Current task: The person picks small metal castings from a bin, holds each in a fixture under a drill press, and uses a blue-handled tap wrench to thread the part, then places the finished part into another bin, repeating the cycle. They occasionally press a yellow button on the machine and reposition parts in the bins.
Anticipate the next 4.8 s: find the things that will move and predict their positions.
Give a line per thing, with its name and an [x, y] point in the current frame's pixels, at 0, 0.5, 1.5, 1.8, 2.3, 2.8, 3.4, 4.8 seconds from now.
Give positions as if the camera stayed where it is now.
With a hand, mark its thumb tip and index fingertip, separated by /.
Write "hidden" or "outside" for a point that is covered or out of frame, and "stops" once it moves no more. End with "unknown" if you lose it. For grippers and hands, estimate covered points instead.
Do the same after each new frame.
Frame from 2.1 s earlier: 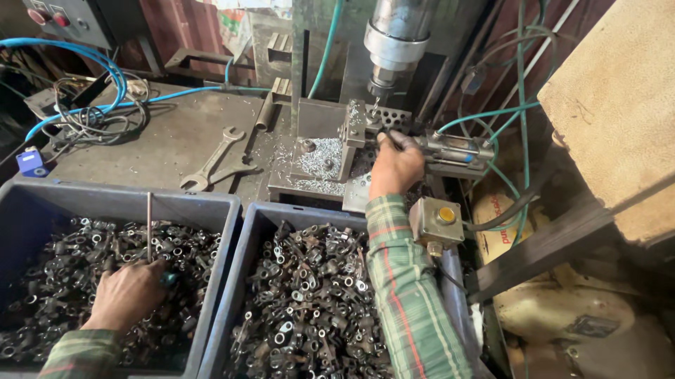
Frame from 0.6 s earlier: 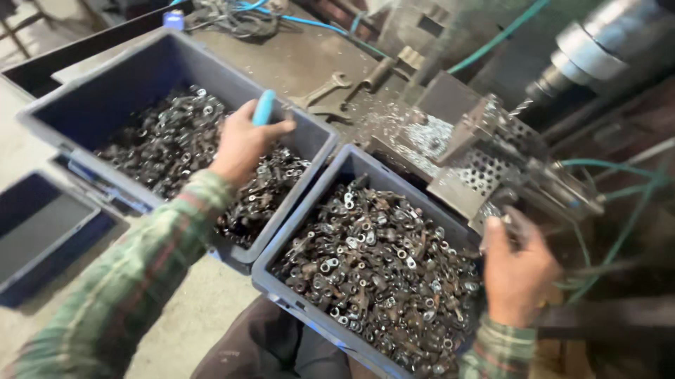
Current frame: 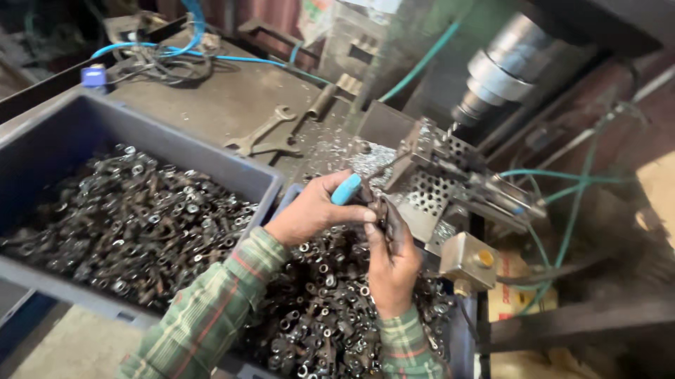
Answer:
blue-handled screwdriver-like tool: [356, 183] [287, 167] [298, 178] [303, 182] [307, 181] [306, 183] [301, 179] [450, 141]
short dark metal rod: [387, 223] [314, 272] [309, 275] hidden hidden hidden [315, 275] [304, 274]
small metal casting: [371, 204] [308, 180] [318, 194] [323, 196] [323, 192] [324, 194] hidden hidden
left hand: [367, 216]/[368, 199] [291, 158]/[297, 165] [293, 162]/[305, 176] [298, 165]/[310, 182] [298, 166]/[311, 184] [293, 165]/[309, 180] [288, 158]/[308, 176] [464, 155]/[438, 153]
right hand: [371, 226]/[382, 200] [309, 274]/[308, 257] [308, 282]/[307, 268] [308, 285]/[306, 268] [307, 289]/[304, 268] [305, 290]/[304, 270] [305, 280]/[304, 265] [304, 279]/[300, 268]

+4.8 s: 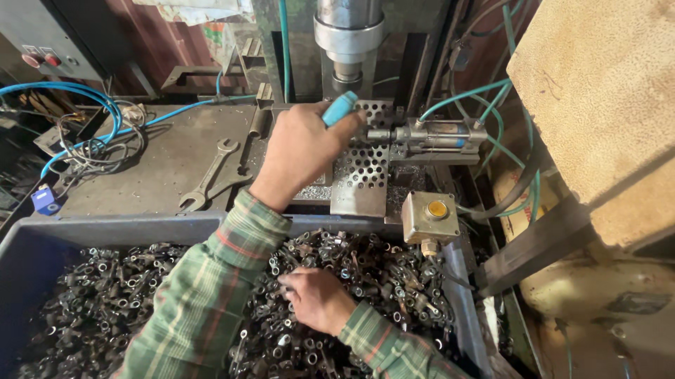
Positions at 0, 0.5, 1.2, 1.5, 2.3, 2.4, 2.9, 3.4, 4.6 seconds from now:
blue-handled screwdriver-like tool: [340, 109] [187, 181] [154, 276] [159, 279] [159, 282] [161, 282] [121, 268] [244, 209] [307, 240]
short dark metal rod: [288, 287] [314, 248] [386, 143] [382, 140] [432, 196] [425, 200] [386, 222] [341, 229] [334, 252]
small metal casting: hidden [295, 257] [359, 133] [358, 126] [350, 131] stops
small metal casting: hidden hidden hidden hidden hidden hidden hidden [303, 210] [322, 238]
left hand: [356, 118]/[339, 124] [211, 182]/[209, 183] [162, 288]/[164, 284] [167, 294]/[168, 287] [171, 298]/[171, 289] [172, 300]/[172, 289] [165, 275]/[148, 261] [287, 216]/[274, 215] [308, 260]/[300, 207]
right hand: [289, 293]/[283, 284] [303, 255]/[297, 246] [371, 137]/[379, 130] [365, 133]/[374, 127] [411, 191]/[428, 186] [418, 214]/[434, 209] [364, 219]/[375, 206] [317, 246]/[320, 210] [326, 255]/[321, 246]

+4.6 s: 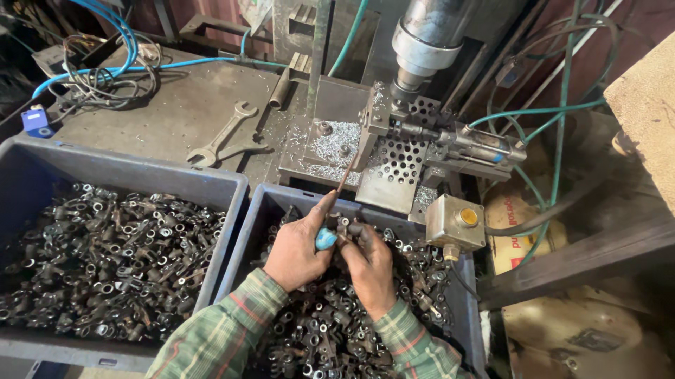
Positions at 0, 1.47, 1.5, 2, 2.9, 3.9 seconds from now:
blue-handled screwdriver-like tool: [330, 223] [329, 224] [329, 224] [362, 196] [405, 119] [259, 174]
small metal casting: [344, 224] [343, 226] [343, 224] [341, 227] [337, 230] [364, 214]
left hand: [327, 243]/[331, 189] [326, 243]/[331, 192] [327, 243]/[331, 192] [370, 204]/[370, 171] [397, 140]/[384, 132] [282, 191]/[290, 163]
right hand: [344, 241]/[339, 232] [342, 240]/[338, 233] [342, 240]/[338, 232] [331, 242]/[334, 234] [327, 242]/[329, 229] [354, 226]/[359, 205]

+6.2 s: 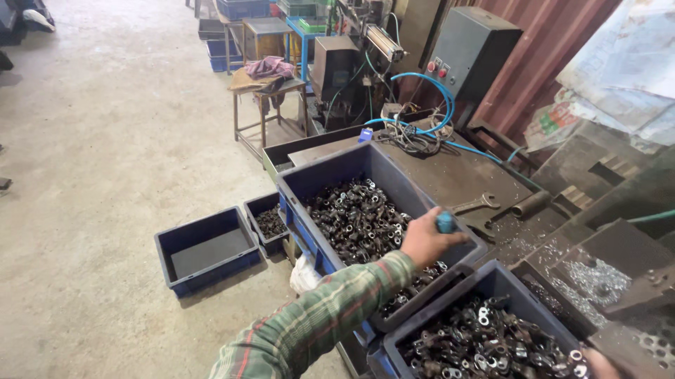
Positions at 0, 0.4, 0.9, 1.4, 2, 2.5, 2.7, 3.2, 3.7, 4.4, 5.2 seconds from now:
blue-handled screwdriver-like tool: [441, 218] [544, 370] [563, 295] [563, 347] [586, 351] outside outside outside outside outside [623, 266]
short dark metal rod: hidden hidden hidden hidden hidden [491, 365] [494, 362] [496, 361] [502, 360] stops
small metal casting: hidden hidden hidden [574, 367] [585, 365] hidden hidden hidden hidden [510, 348] [511, 342]
left hand: [468, 239]/[451, 219] [527, 376]/[553, 367] [572, 323]/[567, 259] [560, 368]/[584, 320] [600, 368]/[613, 328] outside/[663, 322] outside outside outside outside [621, 294]/[618, 292]

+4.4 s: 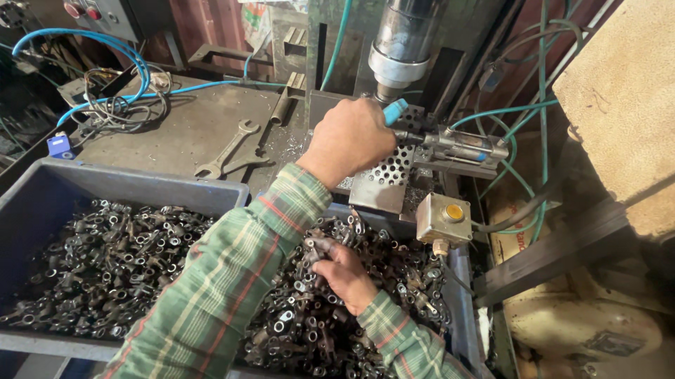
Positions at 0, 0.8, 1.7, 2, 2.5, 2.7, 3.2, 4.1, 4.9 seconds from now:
blue-handled screwdriver-like tool: [392, 113] [322, 128] [188, 251] [190, 252] [188, 249] [179, 243] [244, 210] [286, 205] [294, 212]
short dark metal rod: [321, 252] [320, 248] [416, 144] [412, 137] [392, 167] [383, 180] [357, 218] [324, 254] hidden
small metal casting: [314, 244] [312, 239] [388, 136] [387, 131] stops
small metal casting: hidden hidden hidden hidden hidden hidden [266, 199] [310, 232] [313, 246]
left hand: [380, 131]/[372, 131] [332, 152]/[334, 150] [189, 270]/[195, 260] [191, 268]/[198, 259] [189, 270]/[195, 254] [198, 263]/[186, 248] [270, 211]/[253, 199] [298, 217]/[284, 178] [304, 216]/[295, 184]
right hand: [314, 266]/[306, 244] [313, 260]/[309, 237] [400, 137]/[405, 136] [397, 129]/[399, 128] [437, 211]/[461, 200] [431, 223]/[459, 222] [344, 220]/[342, 209] [316, 257]/[317, 250] [309, 266]/[314, 256]

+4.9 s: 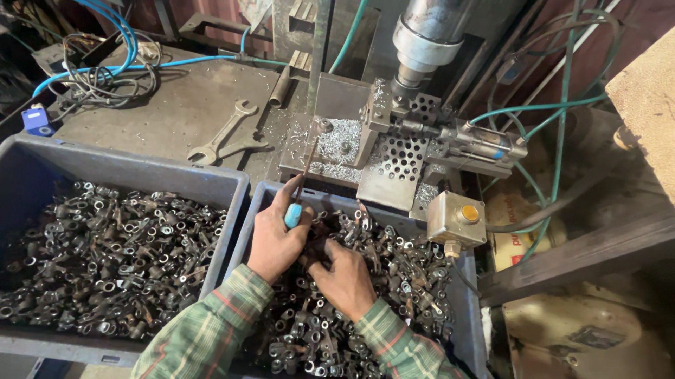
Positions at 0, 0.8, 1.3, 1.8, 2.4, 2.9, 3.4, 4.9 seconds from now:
blue-handled screwdriver-like tool: [296, 204] [297, 206] [296, 207] [295, 206] [380, 151] [414, 125] [401, 114] [358, 116]
short dark metal rod: hidden hidden hidden hidden [310, 256] [314, 248] [317, 246] [329, 236]
small metal casting: [315, 241] [313, 245] [312, 248] [311, 248] [309, 242] [307, 237] [316, 232] [323, 223]
left hand: [307, 209]/[299, 175] [308, 211]/[301, 180] [308, 211]/[301, 182] [308, 210]/[302, 182] [385, 156]/[369, 144] [391, 135]/[384, 128] [383, 125]/[379, 119] [365, 134]/[356, 124]
right hand: [310, 260]/[314, 250] [308, 262]/[314, 252] [308, 264]/[312, 253] [308, 264]/[315, 256] [295, 258]/[300, 247] [303, 247]/[302, 233] [309, 248]/[312, 232] [318, 240]/[326, 219]

